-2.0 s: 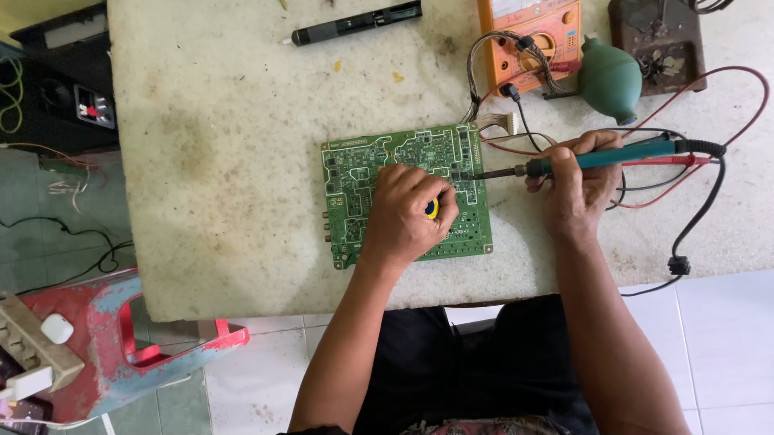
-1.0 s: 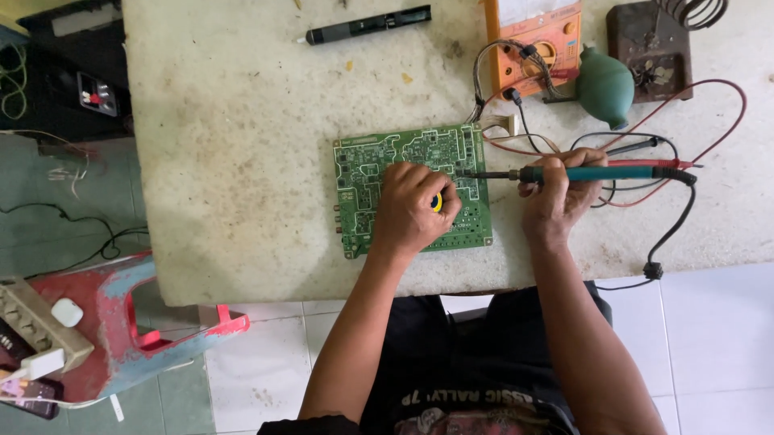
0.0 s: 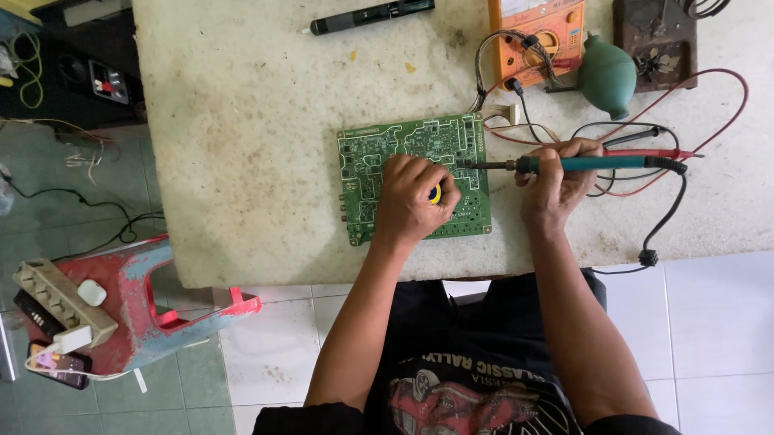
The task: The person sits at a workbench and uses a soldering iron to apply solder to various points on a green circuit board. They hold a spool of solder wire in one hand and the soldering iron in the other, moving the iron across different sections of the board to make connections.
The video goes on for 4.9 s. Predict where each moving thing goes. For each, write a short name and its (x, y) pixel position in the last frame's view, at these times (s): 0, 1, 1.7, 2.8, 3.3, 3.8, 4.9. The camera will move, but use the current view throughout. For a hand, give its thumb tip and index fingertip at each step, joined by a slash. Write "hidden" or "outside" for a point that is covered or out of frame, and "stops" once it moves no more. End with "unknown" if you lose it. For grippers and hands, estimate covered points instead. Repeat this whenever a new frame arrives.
teal soldering iron: (568, 163) (570, 161) (569, 160) (546, 165) (591, 169) (592, 172) (604, 167)
yellow and blue solder wire spool: (433, 193) (432, 191) (431, 189) (342, 207) (384, 197) (387, 200) (365, 205)
green circuit board: (414, 179) (414, 179) (414, 179) (426, 179) (460, 171) stops
left hand: (444, 178)/(444, 181) (440, 177)/(442, 179) (442, 170)/(442, 175) (361, 182)/(358, 182) (404, 172)/(399, 172) (408, 174)/(402, 174) (377, 181)/(379, 181)
right hand: (551, 150)/(562, 156) (554, 147)/(564, 152) (549, 146)/(561, 151) (561, 148)/(546, 156) (609, 163)/(594, 161) (609, 169)/(601, 165) (612, 160)/(612, 152)

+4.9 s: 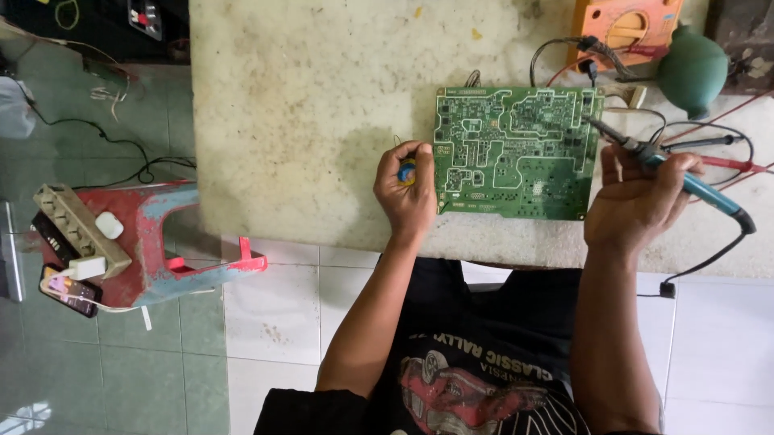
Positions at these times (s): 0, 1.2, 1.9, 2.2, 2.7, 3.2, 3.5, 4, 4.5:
teal soldering iron: (668, 169) (676, 181) (674, 178) (702, 148) (680, 96) (655, 101) (659, 119) (690, 142) (676, 163)
yellow and blue solder wire spool: (408, 173) (407, 187) (402, 187) (419, 253) (422, 241) (425, 242) (408, 226) (381, 213) (402, 256)
green circuit board: (515, 152) (515, 152) (515, 152) (515, 152) (515, 153) (515, 153) (509, 152) (506, 148) (502, 178)
left hand: (425, 149)/(425, 150) (426, 166)/(426, 166) (423, 166)/(421, 166) (444, 237)/(444, 232) (445, 221)/(445, 212) (447, 221)/(447, 215) (433, 203)/(431, 199) (405, 189)/(407, 186) (430, 238)/(428, 234)
right hand: (680, 161)/(679, 154) (701, 176)/(683, 174) (695, 179)/(684, 173) (710, 146)/(700, 125) (655, 93)/(653, 70) (628, 95)/(625, 76) (646, 119)/(641, 98) (689, 149)/(689, 124) (660, 152)/(675, 139)

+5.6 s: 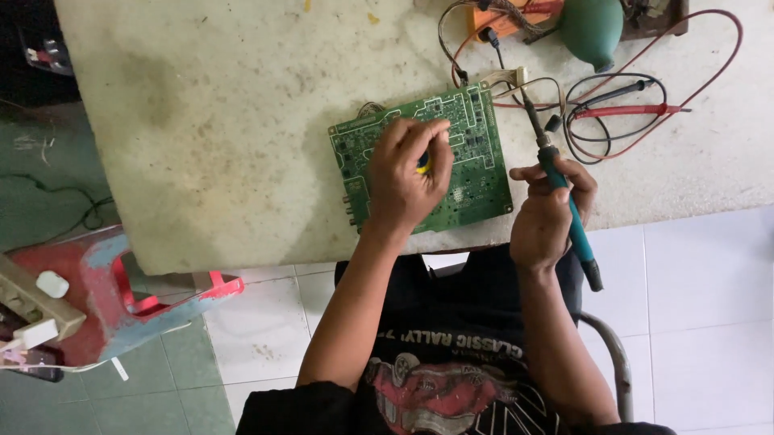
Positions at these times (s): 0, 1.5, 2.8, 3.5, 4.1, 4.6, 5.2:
teal soldering iron: (559, 185) (526, 203) (517, 209) (513, 200) (511, 199) (521, 173) (511, 179)
yellow and blue solder wire spool: (422, 161) (453, 160) (449, 158) (440, 152) (442, 155) (439, 138) (441, 143)
left hand: (440, 133)/(449, 125) (471, 133)/(467, 138) (465, 133)/(462, 138) (455, 126)/(453, 131) (459, 128)/(455, 134) (454, 113)/(451, 119) (458, 114)/(451, 120)
right hand: (568, 189)/(560, 165) (519, 187)/(528, 187) (510, 193)/(521, 189) (509, 187)/(519, 183) (508, 187)/(515, 181) (519, 162)/(529, 157) (508, 166)/(514, 160)

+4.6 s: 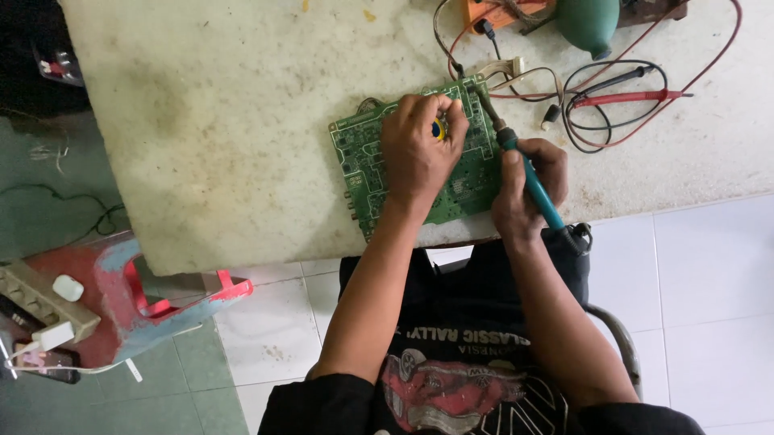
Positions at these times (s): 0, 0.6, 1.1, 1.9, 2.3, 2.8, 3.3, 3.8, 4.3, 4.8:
teal soldering iron: (520, 162) (510, 169) (511, 168) (550, 240) (555, 240) (568, 240) (574, 140) (570, 156) stops
yellow and blue solder wire spool: (437, 129) (439, 135) (440, 136) (453, 256) (443, 264) (375, 244) (398, 183) (410, 185) stops
left hand: (450, 104)/(448, 110) (455, 105)/(448, 112) (456, 106)/(451, 111) (494, 244)/(488, 243) (482, 255)/(478, 247) (408, 223)/(409, 215) (416, 164)/(418, 164) (429, 163)/(427, 170) stops
right hand: (518, 151)/(528, 146) (506, 156)/(513, 150) (506, 158)/(512, 150) (509, 246)/(539, 227) (511, 248)/(550, 224) (551, 236)/(568, 216) (566, 137)/(576, 134) (548, 144)/(573, 144) stops

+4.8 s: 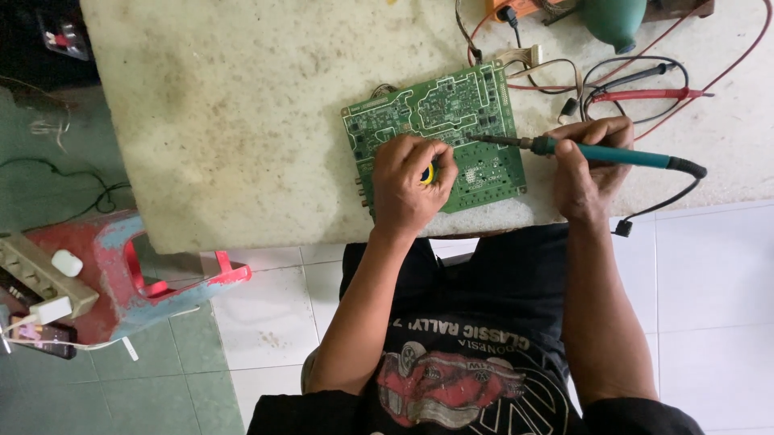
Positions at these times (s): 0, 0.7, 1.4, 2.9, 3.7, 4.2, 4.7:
teal soldering iron: (587, 152) (588, 152) (587, 152) (589, 152) (599, 135) (601, 70) (594, 68)
right hand: (561, 141)/(589, 140) (564, 141)/(591, 138) (562, 140)/(590, 139) (566, 135)/(591, 140) (580, 124)/(601, 123) (562, 73)/(585, 66) (558, 72)/(579, 65)

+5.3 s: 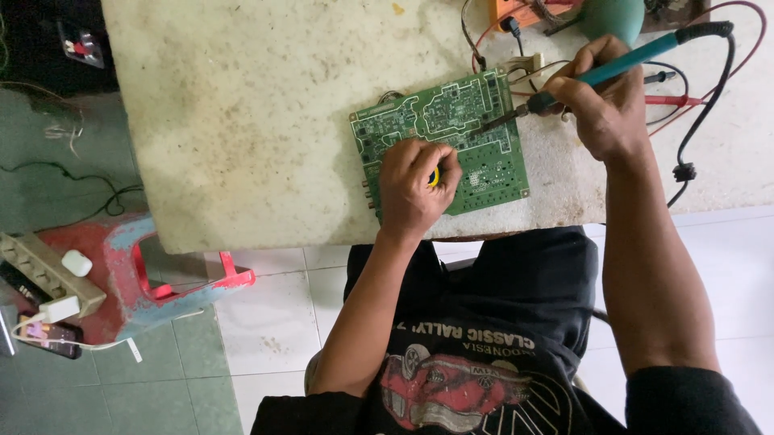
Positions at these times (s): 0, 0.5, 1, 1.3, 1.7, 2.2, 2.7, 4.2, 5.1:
teal soldering iron: (593, 76) (595, 75) (594, 74) (593, 74) (597, 74) (596, 75) (599, 73) (590, 109) (522, 216)
yellow and blue solder wire spool: (432, 178) (432, 177) (432, 176) (433, 176) (433, 177) (432, 177) (433, 177) (405, 202) (419, 110)
left hand: (445, 154)/(446, 162) (448, 152)/(449, 158) (447, 153)/(447, 159) (447, 152)/(448, 158) (447, 153)/(448, 158) (448, 151)/(449, 157) (451, 150)/(450, 152) (426, 176)/(421, 180) (448, 113)/(436, 120)
right hand: (556, 80)/(576, 76) (560, 78)/(580, 74) (558, 80)/(578, 74) (559, 80)/(581, 74) (563, 78)/(585, 74) (559, 80)/(581, 75) (565, 76)/(586, 72) (569, 96)/(584, 93) (513, 208)/(517, 187)

